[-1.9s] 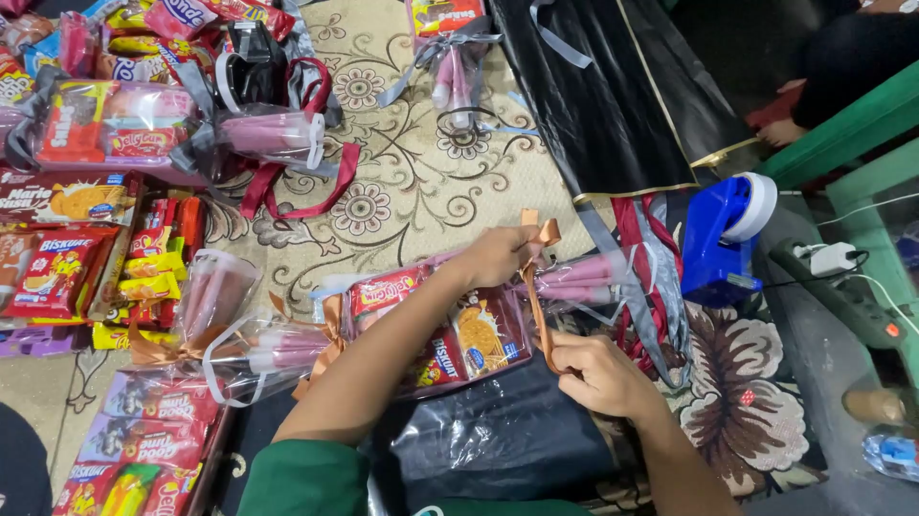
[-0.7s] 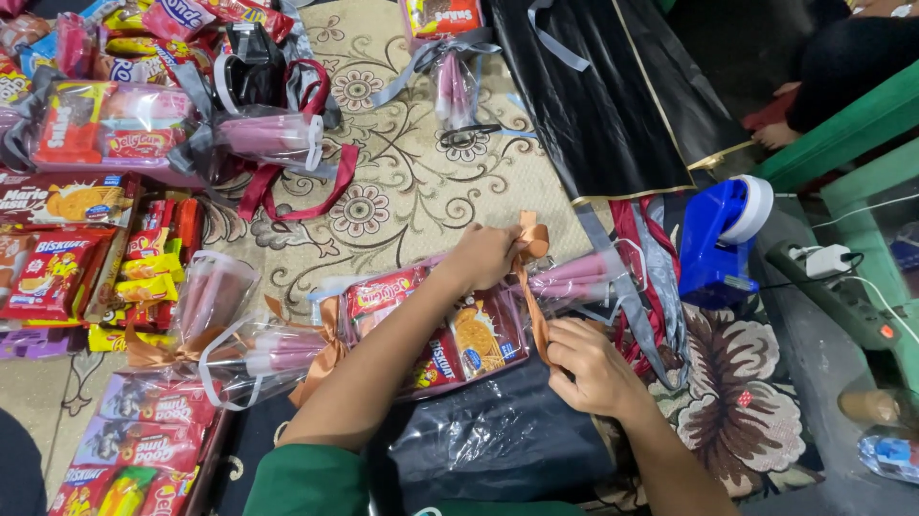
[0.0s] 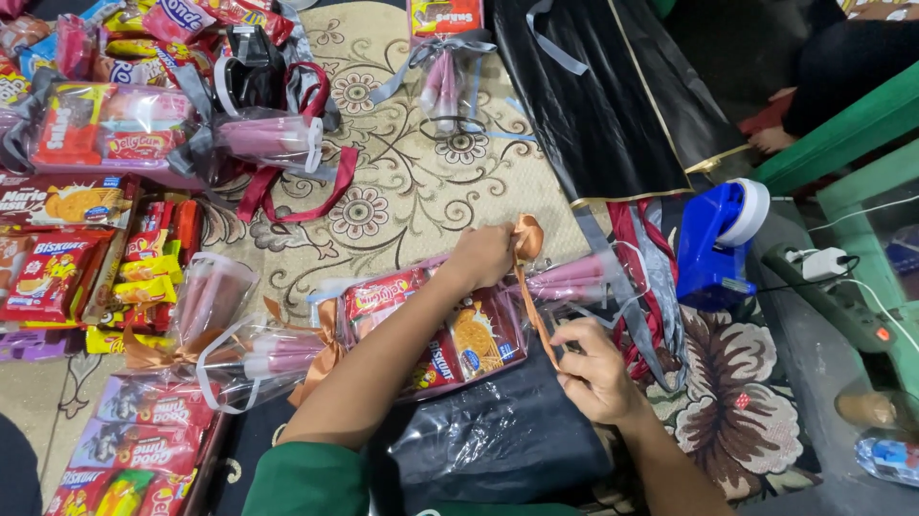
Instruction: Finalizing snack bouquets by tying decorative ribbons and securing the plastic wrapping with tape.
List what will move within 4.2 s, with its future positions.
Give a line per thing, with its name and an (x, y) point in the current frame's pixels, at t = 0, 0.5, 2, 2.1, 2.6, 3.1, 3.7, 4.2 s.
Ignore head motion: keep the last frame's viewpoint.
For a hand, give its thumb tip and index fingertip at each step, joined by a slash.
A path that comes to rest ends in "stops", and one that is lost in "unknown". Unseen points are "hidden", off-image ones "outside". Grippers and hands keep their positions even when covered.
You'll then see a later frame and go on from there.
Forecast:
orange satin ribbon: (523, 285) (521, 288) (524, 293) (524, 292) (526, 296) (534, 309) (538, 310) (544, 307)
left hand: (517, 240)/(512, 247) (512, 249)/(506, 243) (511, 264)/(512, 227) (515, 270)/(515, 242) (508, 265)/(523, 247) (534, 322)/(535, 284) (536, 331)/(533, 289) (546, 318)/(530, 291)
right hand: (562, 368)/(568, 378) (574, 383)/(588, 390) (547, 318)/(542, 297) (548, 316)/(544, 300) (537, 346)/(544, 332) (545, 324)/(547, 316) (553, 325)/(553, 315) (555, 327)/(555, 304)

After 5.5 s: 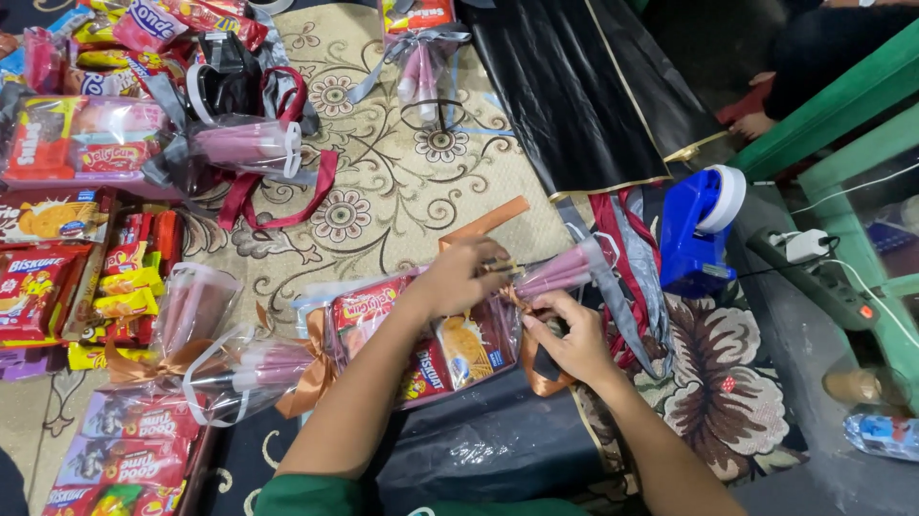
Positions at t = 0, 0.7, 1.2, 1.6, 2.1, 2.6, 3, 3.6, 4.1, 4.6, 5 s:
orange satin ribbon: (513, 297) (508, 295) (505, 319) (505, 319) (505, 319) (505, 319) (505, 319) (505, 319) (505, 319) (505, 319) (492, 303)
left hand: (505, 278)/(506, 263) (498, 265)/(493, 264) (529, 312)/(511, 283) (522, 313)/(512, 285) (523, 315)/(509, 281) (518, 322)/(505, 281) (524, 316)/(508, 278) (512, 320)/(504, 285) (512, 318)/(501, 284) (483, 287)/(484, 262) (510, 283)/(515, 277)
right hand: (526, 320)/(532, 306) (568, 305)/(568, 304) (594, 270)/(597, 281) (599, 255)/(599, 274) (585, 316)/(595, 268) (582, 312)/(593, 272) (605, 228)/(578, 249) (587, 235)/(588, 236) (600, 266)/(603, 272) (543, 337)/(545, 321) (524, 331)/(527, 312)

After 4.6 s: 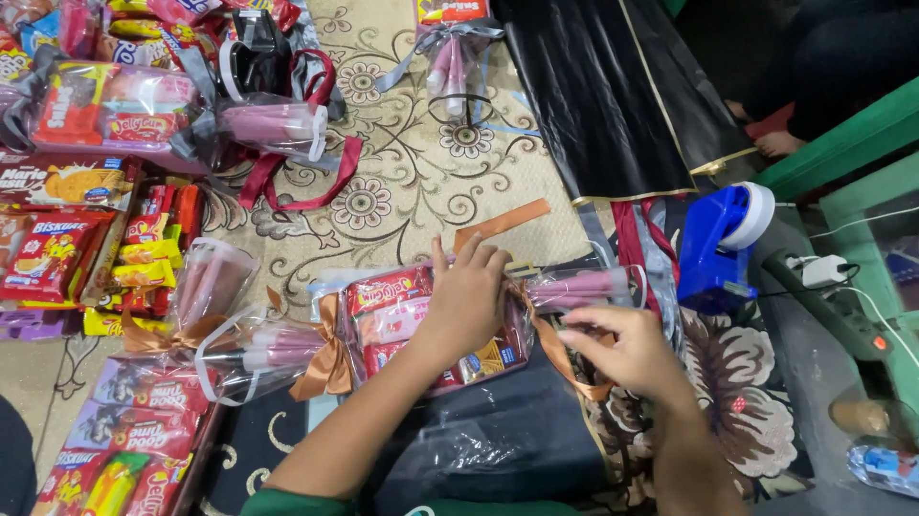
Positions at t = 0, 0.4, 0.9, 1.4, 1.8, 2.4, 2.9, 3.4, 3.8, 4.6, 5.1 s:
left hand: (504, 286)/(505, 261) (530, 284)/(534, 279) (535, 278)/(528, 277) (538, 271)/(513, 289) (532, 282)/(528, 282) (518, 282)/(522, 284) (520, 281)/(525, 279) (510, 287)/(515, 282) (504, 276)/(511, 273) (534, 301)/(524, 283) (534, 300)/(523, 284)
right hand: (562, 340)/(564, 324) (540, 334)/(545, 315) (540, 324)/(538, 312) (538, 320)/(539, 308) (532, 325)/(534, 313) (531, 327)/(533, 314) (530, 324)/(533, 319) (527, 324)/(535, 317) (526, 321)/(531, 324) (547, 297)/(538, 315) (554, 296)/(544, 314)

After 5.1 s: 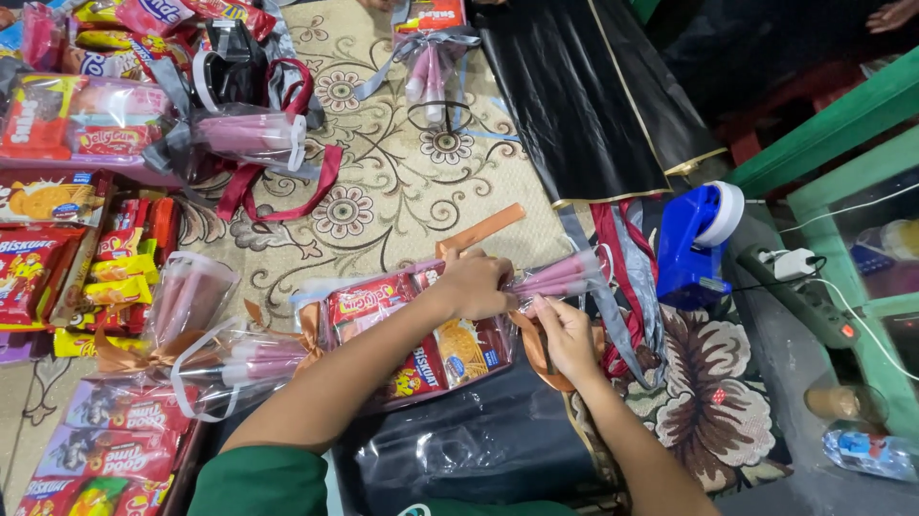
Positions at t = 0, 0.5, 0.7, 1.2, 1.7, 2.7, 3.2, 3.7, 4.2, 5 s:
orange satin ribbon: (517, 317) (512, 315) (518, 322) (518, 321) (518, 319) (529, 351) stops
left hand: (516, 304)/(506, 288) (509, 307)/(510, 284) (525, 312)/(512, 284) (523, 303)/(512, 290) (520, 298)/(509, 295) (516, 315)/(513, 285) (516, 331)/(514, 279) (523, 348)/(512, 323) (525, 332)/(510, 309) (509, 339)/(504, 312)
right hand: (536, 299)/(527, 317) (511, 328)/(514, 316) (509, 326)/(516, 310) (515, 328)/(518, 317) (513, 325)/(517, 318) (602, 274)/(622, 264) (609, 279)/(605, 286) (583, 327)/(593, 300) (582, 320)/(596, 293) (599, 315)/(597, 292)

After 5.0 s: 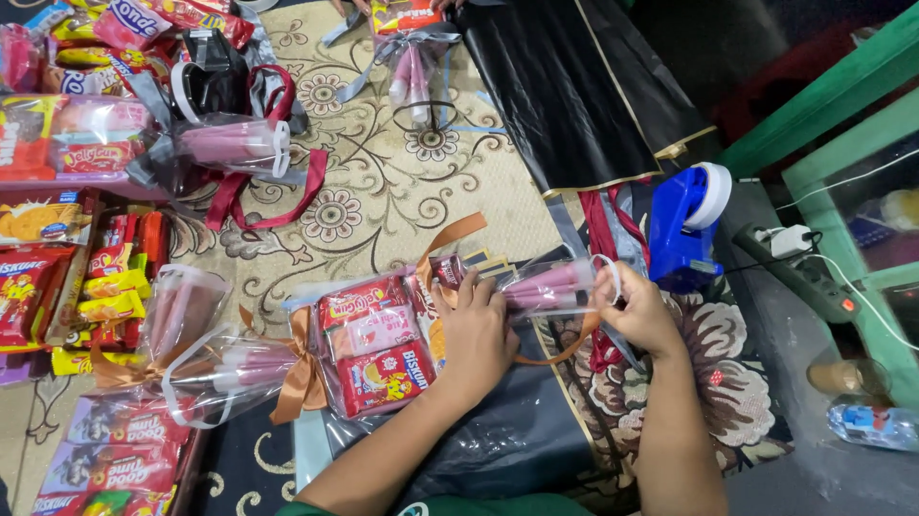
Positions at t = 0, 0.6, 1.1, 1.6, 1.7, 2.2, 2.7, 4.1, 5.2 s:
left hand: (505, 334)/(499, 307) (506, 333)/(500, 311) (507, 343)/(506, 320) (514, 348)/(504, 324) (516, 348)/(505, 324) (519, 325)/(509, 297) (506, 307)/(506, 302) (504, 310)/(502, 301) (510, 310)/(516, 295)
right hand: (595, 305)/(591, 282) (593, 305)/(595, 304) (603, 242)/(585, 252) (572, 268)/(571, 259) (570, 268)/(567, 257) (573, 258)/(571, 246) (598, 250)/(568, 251) (596, 251)/(590, 238) (584, 255)/(594, 212)

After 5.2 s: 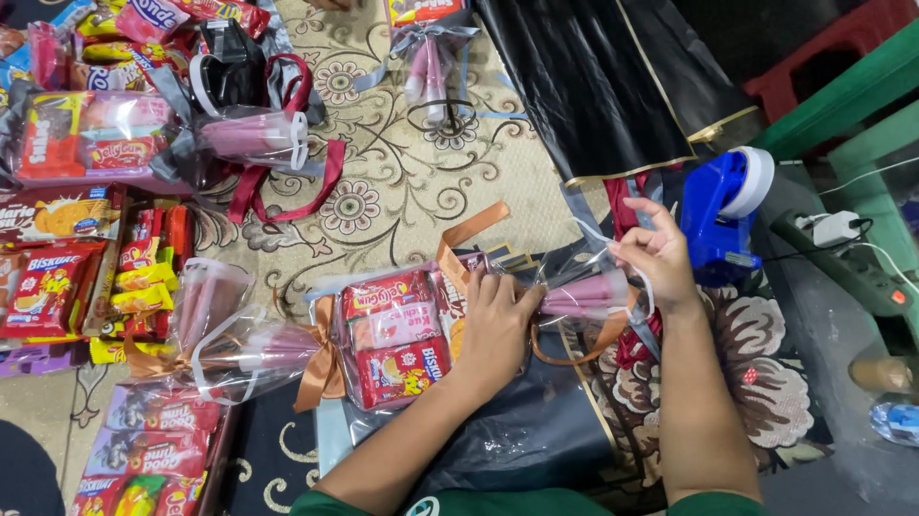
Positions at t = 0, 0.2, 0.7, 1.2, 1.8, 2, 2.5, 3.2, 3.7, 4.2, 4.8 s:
orange satin ribbon: (534, 330) (534, 330) (534, 330) (534, 330) (534, 330) (534, 330) (534, 330) (534, 330) (527, 308) (528, 299) (529, 298)
left hand: (532, 304)/(539, 288) (532, 303)/(534, 286) (528, 301)/(532, 295) (525, 298)/(533, 285) (523, 302)/(536, 271) (525, 305)/(546, 269) (524, 304)/(545, 274) (511, 303)/(529, 267) (514, 304)/(511, 293) (531, 279)/(517, 274) (535, 274)/(532, 275)
right hand: (611, 246)/(623, 201) (614, 244)/(615, 216) (606, 241)/(597, 239) (610, 234)/(585, 234) (627, 252)/(592, 234) (623, 262)/(596, 239) (600, 263)/(594, 255) (661, 223)/(672, 208) (542, 343)/(553, 336) (539, 348)/(545, 330) (535, 336)/(540, 317)

